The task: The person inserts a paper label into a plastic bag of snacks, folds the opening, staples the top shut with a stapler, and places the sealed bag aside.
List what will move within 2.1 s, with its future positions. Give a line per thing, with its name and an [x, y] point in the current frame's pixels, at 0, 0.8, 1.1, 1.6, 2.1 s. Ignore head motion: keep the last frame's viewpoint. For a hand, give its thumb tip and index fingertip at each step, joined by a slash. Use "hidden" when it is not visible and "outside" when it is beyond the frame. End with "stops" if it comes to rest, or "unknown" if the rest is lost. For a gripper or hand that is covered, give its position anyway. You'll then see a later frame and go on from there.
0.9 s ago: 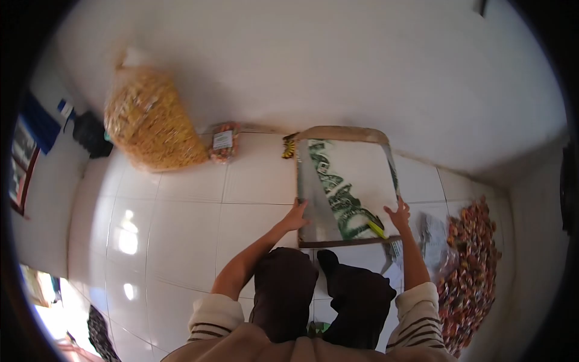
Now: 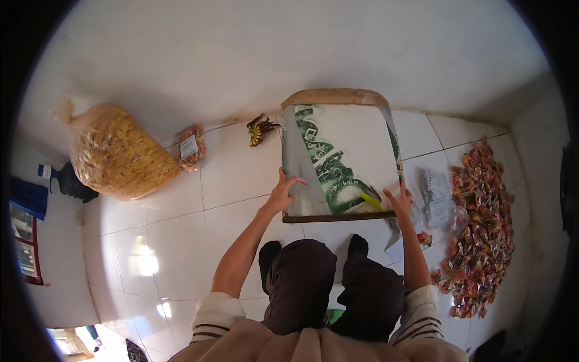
left hand: [294, 197]/[303, 181] [380, 182]/[377, 168] [441, 225]/[441, 216] [421, 241]/[424, 237] [414, 191]/[411, 180]
right hand: [383, 191]/[403, 180] [458, 217]/[458, 212] [476, 245]/[475, 242] [435, 254]/[434, 250] [425, 200]/[427, 196]

